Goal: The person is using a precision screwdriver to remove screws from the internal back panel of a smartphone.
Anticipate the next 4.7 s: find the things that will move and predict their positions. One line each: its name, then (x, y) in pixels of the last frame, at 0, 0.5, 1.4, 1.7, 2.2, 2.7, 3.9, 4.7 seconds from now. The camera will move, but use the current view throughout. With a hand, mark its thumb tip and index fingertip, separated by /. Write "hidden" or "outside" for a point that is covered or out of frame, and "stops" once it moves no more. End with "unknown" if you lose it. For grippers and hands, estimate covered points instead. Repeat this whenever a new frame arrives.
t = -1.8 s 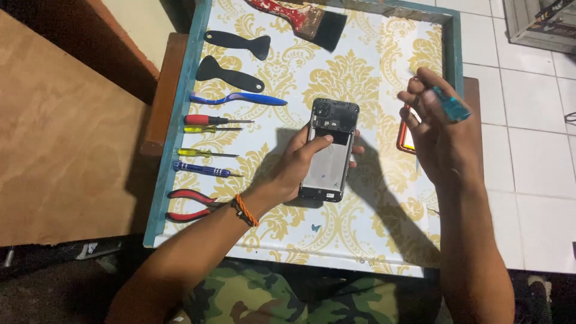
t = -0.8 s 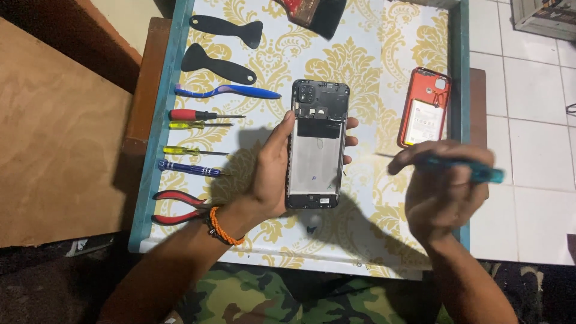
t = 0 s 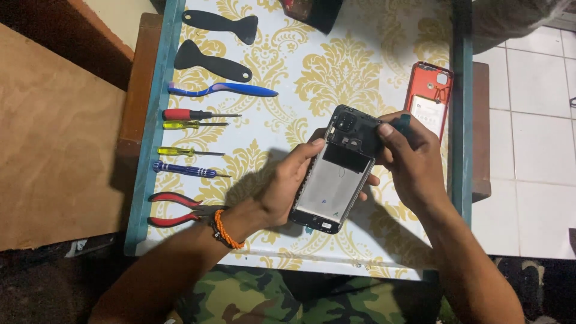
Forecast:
black smartphone with back cover removed: (337, 169) (339, 186) (346, 193) stops
teal-handled screwdriver: (401, 124) (403, 148) (413, 200) (408, 197) (408, 197) (407, 203) (413, 204) (411, 208)
left hand: (323, 142)/(369, 155) (321, 151)/(375, 167) (331, 160)/(369, 135) (332, 161)/(371, 138) (333, 162)/(371, 141) (336, 167)/(371, 142) (337, 171)/(372, 148) (339, 173)/(372, 149)
right hand: (383, 127)/(376, 131) (382, 151)/(375, 153) (417, 225)/(423, 199) (412, 221)/(421, 198) (413, 216)/(424, 194) (400, 222)/(421, 200) (428, 223)/(424, 206) (409, 225)/(421, 208)

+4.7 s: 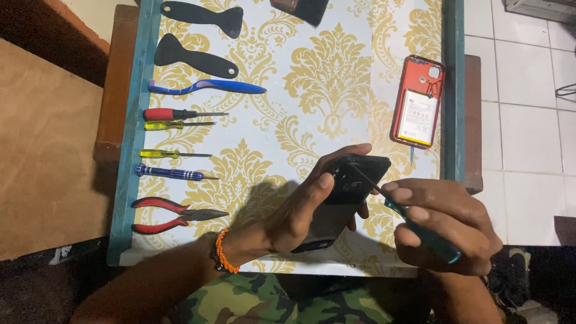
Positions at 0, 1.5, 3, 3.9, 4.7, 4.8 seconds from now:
right hand: (404, 231)/(416, 213) (408, 225)/(451, 238) (414, 228)/(447, 233) (424, 250)/(447, 243) (421, 260)/(445, 245) (427, 257)/(439, 247)

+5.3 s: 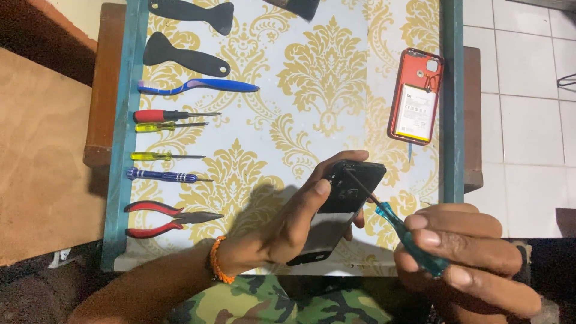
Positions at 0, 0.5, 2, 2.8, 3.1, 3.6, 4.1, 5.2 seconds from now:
teal-handled screwdriver: (395, 222) (401, 222) (403, 213) (402, 208) (404, 204) (398, 216) (400, 226) (422, 235)
right hand: (398, 254)/(462, 277) (461, 294)/(450, 273) (429, 257)/(467, 258) (411, 232)/(451, 256) (437, 239)/(456, 245) (400, 250)/(434, 268) (432, 284)/(445, 268) (432, 266)/(457, 254)

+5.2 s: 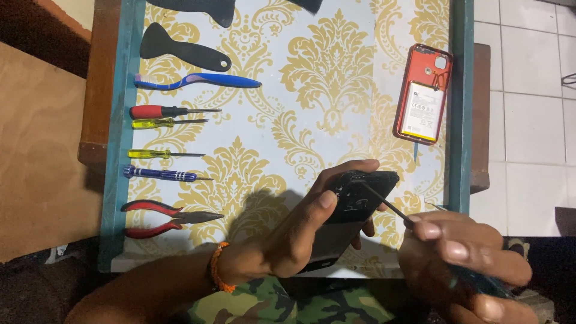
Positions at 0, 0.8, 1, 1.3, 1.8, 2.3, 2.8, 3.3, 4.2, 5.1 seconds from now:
teal-handled screwdriver: (432, 240) (434, 219) (435, 195) (433, 183) (430, 233) (415, 250) (414, 247) (407, 245) (413, 246) (410, 239)
right hand: (442, 273)/(468, 261) (435, 246)/(498, 250) (468, 212)/(517, 203) (468, 190)/(517, 178) (442, 213)/(486, 232) (461, 298)/(431, 246) (416, 286)/(467, 298) (389, 270)/(467, 290) (467, 319)/(469, 296) (440, 276)/(463, 277)

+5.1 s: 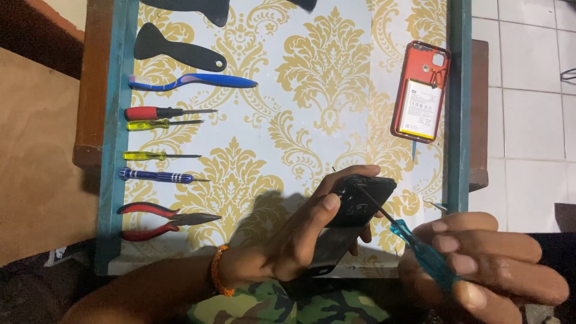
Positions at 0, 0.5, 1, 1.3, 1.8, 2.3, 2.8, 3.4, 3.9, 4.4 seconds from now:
teal-handled screwdriver: (411, 240) (416, 237) (420, 237) (412, 231) (413, 237) (416, 241) (418, 241) (429, 234) (426, 234) (424, 236)
right hand: (442, 278)/(466, 280) (423, 298)/(483, 291) (422, 275)/(469, 295) (394, 249)/(474, 286) (413, 244)/(455, 289) (439, 296)/(470, 303) (407, 279)/(471, 310) (459, 322)/(519, 299) (460, 301)/(497, 289) (437, 245)/(491, 275)

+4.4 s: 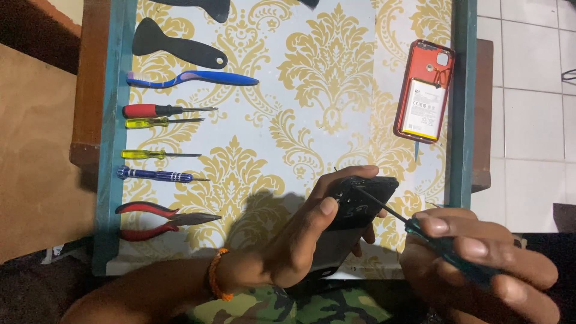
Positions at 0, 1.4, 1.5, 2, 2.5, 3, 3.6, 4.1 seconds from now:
black smartphone with back cover removed: (344, 228) (343, 226) (343, 225) (342, 217) (338, 215) (348, 226) (345, 230) (349, 232)
teal-handled screwdriver: (428, 238) (420, 251) (421, 253) (423, 248) (403, 233) (478, 206) (426, 156) (427, 158)
left hand: (332, 203)/(370, 173) (331, 207)/(370, 176) (331, 207)/(371, 176) (327, 204)/(365, 172) (324, 190)/(361, 163) (329, 193)/(370, 172) (331, 196)/(370, 176) (335, 200)/(380, 183)
right hand: (440, 248)/(495, 279) (485, 306)/(447, 259) (483, 298)/(447, 254) (461, 316)/(467, 291) (395, 229)/(405, 250) (517, 250)/(468, 207) (449, 154)/(428, 149) (451, 148)/(431, 141)

